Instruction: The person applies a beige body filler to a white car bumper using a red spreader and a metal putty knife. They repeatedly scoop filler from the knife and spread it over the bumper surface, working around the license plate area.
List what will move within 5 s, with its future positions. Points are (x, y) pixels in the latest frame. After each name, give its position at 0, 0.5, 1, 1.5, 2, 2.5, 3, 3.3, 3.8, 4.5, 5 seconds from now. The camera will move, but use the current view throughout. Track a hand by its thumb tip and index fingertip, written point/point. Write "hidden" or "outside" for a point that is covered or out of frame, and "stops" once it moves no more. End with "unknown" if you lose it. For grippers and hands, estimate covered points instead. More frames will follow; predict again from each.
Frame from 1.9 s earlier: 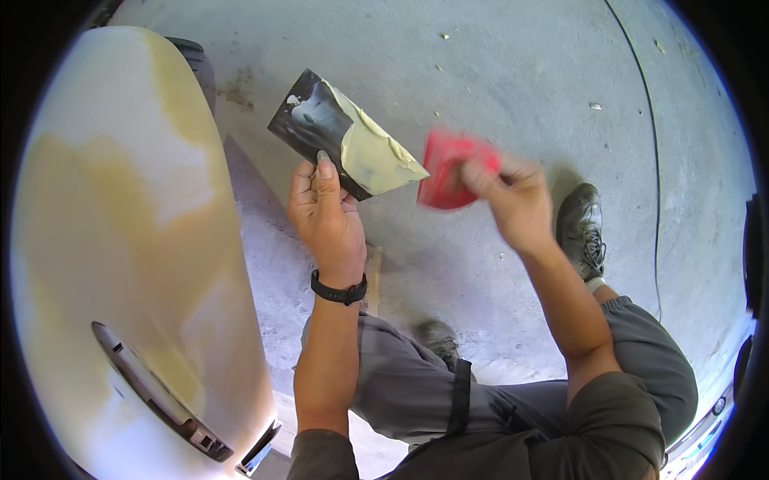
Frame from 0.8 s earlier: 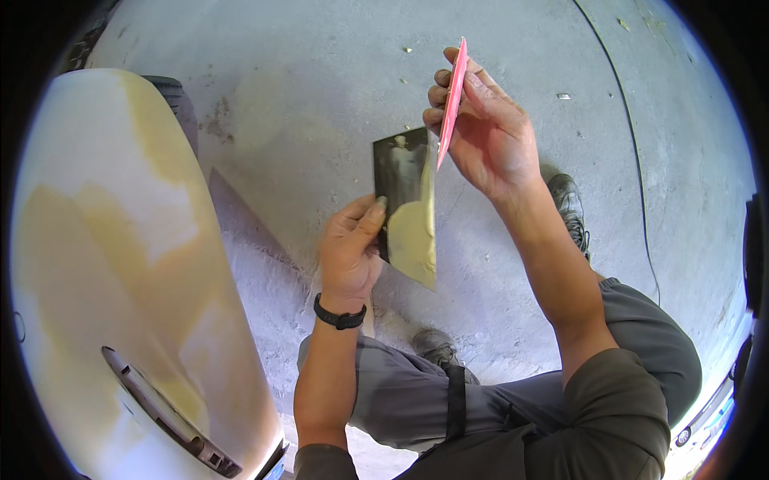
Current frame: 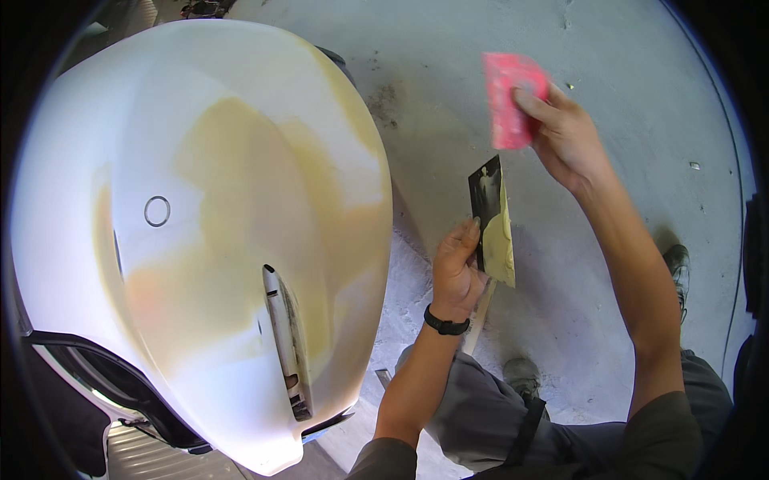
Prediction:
red plastic spreader: (513, 100) (267, 69) (346, 165) (331, 48) (305, 58) (344, 154) (373, 276) (375, 306) (377, 332) (529, 214) (524, 92)
metal putty knife with beige filler: (493, 220) (499, 229) (509, 255) (513, 228) (512, 228) (520, 259) (530, 229) (533, 229) (534, 228) (500, 200) (495, 210)
left hand: (467, 228)/(485, 217) (476, 236)/(485, 228) (485, 238)/(494, 228) (491, 234)/(502, 230) (492, 234)/(503, 226) (500, 237)/(508, 232) (509, 227)/(524, 227) (510, 227)/(526, 225) (512, 225)/(527, 223) (485, 209)/(504, 201) (476, 217)/(492, 206)
right hand: (522, 84)/(506, 77) (290, 80)/(260, 73) (373, 154)/(335, 144) (344, 79)/(307, 66) (320, 65)/(281, 66) (371, 162)/(330, 141) (389, 278)/(367, 256) (383, 324)/(366, 299) (382, 354)/(362, 342) (552, 225)/(530, 202) (524, 94)/(510, 85)

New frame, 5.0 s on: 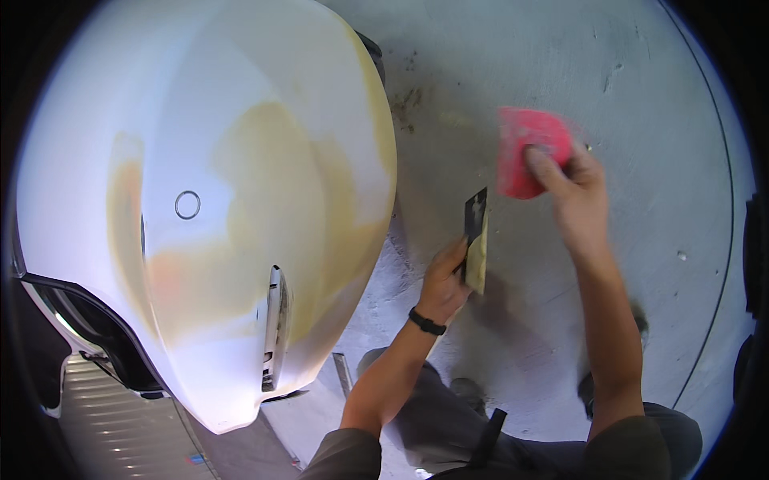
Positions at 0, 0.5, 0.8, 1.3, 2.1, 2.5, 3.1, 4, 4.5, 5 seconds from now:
red plastic spreader: (531, 151) (320, 84) (385, 73) (470, 359) (446, 392) (430, 394) (484, 299) (364, 301) (348, 293) (327, 345)
metal putty knife with beige filler: (476, 240) (478, 318) (473, 349) (416, 387) (368, 411) (339, 413) (475, 391) (415, 426) (407, 436) (407, 447)
left hand: (456, 242)/(474, 236) (460, 329)/(476, 313) (451, 358)/(465, 338) (407, 409)/(408, 387) (366, 440)/(353, 418) (350, 445)/(332, 426) (430, 412)/(450, 388) (395, 446)/(399, 420) (386, 453)/(399, 427) (380, 462)/(399, 441)
right hand: (530, 154)/(520, 140) (332, 91)/(317, 77) (393, 92)/(377, 81) (478, 361)/(446, 354) (466, 403)/(438, 395) (457, 410)/(420, 400) (525, 258)/(462, 266) (367, 299)/(356, 281) (344, 288)/(337, 275) (325, 339)/(317, 330)

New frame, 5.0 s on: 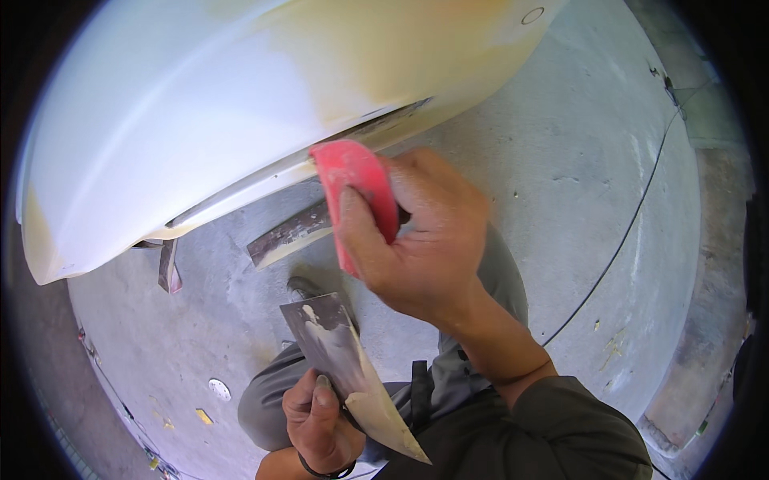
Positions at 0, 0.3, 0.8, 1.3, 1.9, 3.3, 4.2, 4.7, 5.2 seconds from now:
red plastic spreader: (354, 202) (331, 245) (379, 337) (393, 200) (322, 315) (490, 289) (564, 217) (391, 426) outside
metal putty knife with beige filler: (346, 370) (304, 369) (287, 371) (303, 377) (287, 379) (415, 299) (440, 277) (429, 297) (319, 415)
left hand: (307, 388)/(329, 360) (278, 389)/(284, 349) (263, 379)/(274, 349) (279, 391)/(287, 345) (261, 387)/(268, 355) (388, 320)/(372, 280) (416, 296)/(415, 271) (418, 330)/(412, 326) (305, 399)/(291, 407)
right hand: (357, 193)/(355, 175) (344, 257)/(323, 219) (413, 333)/(383, 332) (398, 175)/(399, 187) (341, 326)/(311, 298) (501, 291)/(496, 283) (571, 213)/(573, 200) (439, 422)/(443, 354) (582, 18)/outside

